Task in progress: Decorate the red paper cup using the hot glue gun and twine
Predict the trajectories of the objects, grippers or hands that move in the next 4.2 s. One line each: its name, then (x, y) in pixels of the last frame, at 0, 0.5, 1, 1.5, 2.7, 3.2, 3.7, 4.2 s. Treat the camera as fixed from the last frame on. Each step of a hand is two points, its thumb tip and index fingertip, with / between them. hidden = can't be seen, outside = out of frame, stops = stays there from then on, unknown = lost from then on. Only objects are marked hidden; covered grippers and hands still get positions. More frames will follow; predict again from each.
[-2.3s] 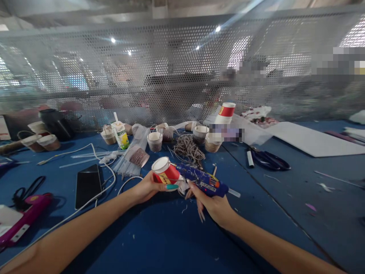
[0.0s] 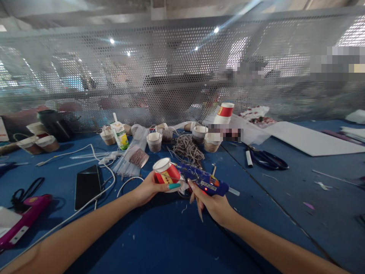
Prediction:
blue hot glue gun: (204, 181) (203, 183) (201, 184) (196, 186) (204, 171) (211, 176) (219, 180) (219, 180)
left hand: (172, 188)/(174, 173) (173, 186)/(172, 173) (175, 185)/(172, 172) (180, 185)/(171, 174) (174, 185)/(170, 172) (174, 186)/(169, 171) (177, 187)/(172, 170) (179, 192)/(174, 172)
right hand: (189, 182)/(203, 206) (187, 184)/(201, 206) (185, 185)/(199, 205) (182, 187)/(187, 202) (193, 172)/(196, 180) (200, 185)/(217, 175) (197, 205)/(191, 204) (197, 203)/(191, 204)

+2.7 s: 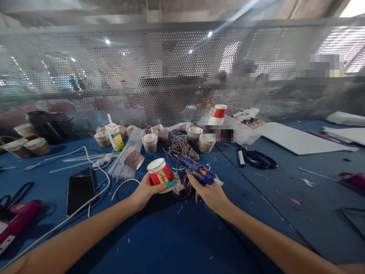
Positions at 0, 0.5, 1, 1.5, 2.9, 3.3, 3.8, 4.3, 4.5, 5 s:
red and white paper cup with twine: (161, 175) (162, 175) (163, 175) (166, 177) (165, 178) (163, 177) (165, 178) (165, 182) stops
blue hot glue gun: (198, 171) (205, 176) (211, 180) stops
left hand: (169, 185)/(166, 173) (169, 187)/(164, 172) (172, 188)/(167, 171) (174, 193)/(169, 173) (165, 184)/(167, 172) (158, 181)/(165, 174) (158, 183)/(166, 175) (161, 187)/(168, 176) stops
right hand: (187, 173)/(190, 180) (195, 185)/(211, 175) (192, 205)/(185, 204) (192, 203)/(186, 204) (196, 187)/(194, 191) (199, 176)/(201, 177) (193, 205)/(193, 203) (197, 197)/(194, 193) (199, 190)/(198, 189) (200, 192)/(199, 194)

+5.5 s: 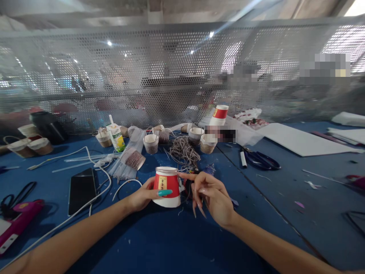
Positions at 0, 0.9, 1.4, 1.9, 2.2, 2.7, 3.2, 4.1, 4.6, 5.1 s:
left hand: (166, 193)/(173, 179) (169, 196)/(172, 178) (173, 199)/(173, 178) (173, 196)/(171, 176) (176, 200)/(174, 177) (175, 194)/(172, 176) (175, 195)/(173, 175) (174, 190)/(169, 175) (174, 191)/(168, 175) (173, 189)/(168, 172)
right hand: (199, 189)/(199, 191) (195, 194)/(194, 200) (192, 198)/(190, 207) (203, 185)/(200, 194) (192, 198)/(189, 208) (201, 188)/(196, 195) (194, 196)/(190, 204) (191, 201)/(189, 209) (194, 204)/(191, 212) (195, 196)/(192, 205)

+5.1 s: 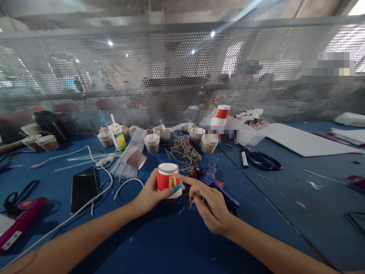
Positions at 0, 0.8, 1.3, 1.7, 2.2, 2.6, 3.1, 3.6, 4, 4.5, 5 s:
blue hot glue gun: (213, 181) (213, 181) (213, 181) (213, 181) (213, 181) (213, 181) (208, 177) (207, 178) (217, 169) (202, 169) (199, 185)
left hand: (174, 188)/(169, 172) (173, 192)/(170, 167) (171, 195)/(170, 173) (172, 196)/(170, 174) (171, 195)/(169, 172) (173, 198)/(171, 175) (172, 193)/(170, 172) (169, 186)/(168, 172) (168, 185)/(168, 173) (168, 186)/(169, 172) (171, 191)/(170, 175)
right hand: (196, 196)/(193, 204) (191, 201)/(189, 209) (189, 201)/(186, 210) (189, 204)/(186, 211) (191, 202)/(189, 212) (191, 205)/(187, 213) (204, 184)/(208, 182) (211, 186)/(214, 179) (226, 179)/(227, 177) (205, 177)/(203, 172) (196, 185)/(193, 184)

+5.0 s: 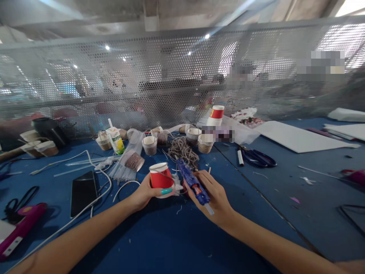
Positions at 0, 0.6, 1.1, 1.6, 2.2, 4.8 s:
left hand: (168, 191)/(167, 175) (166, 190)/(169, 175) (167, 187)/(168, 174) (162, 177)/(165, 174) (166, 187)/(165, 173) (169, 186)/(167, 165)

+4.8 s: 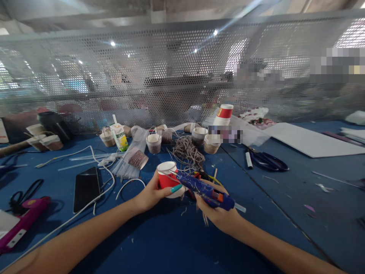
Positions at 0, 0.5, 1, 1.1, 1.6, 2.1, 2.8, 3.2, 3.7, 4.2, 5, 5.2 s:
red and white paper cup with twine: (169, 179) (168, 179) (168, 179) (168, 179) (168, 179) (169, 178) (170, 180) (168, 178) (168, 180) (170, 183) stops
blue hot glue gun: hidden (210, 190) (210, 187) (211, 187) (205, 175) (203, 178) (207, 179) (207, 179) (207, 179) (207, 179) (207, 179) hidden
left hand: (175, 187)/(172, 165) (173, 187)/(171, 172) (171, 188)/(173, 168) (171, 188)/(173, 168) (172, 186)/(171, 172) (174, 187)/(170, 171) (177, 200)/(172, 173) (176, 197)/(170, 174) (173, 199)/(172, 174) (175, 206)/(174, 175) stops

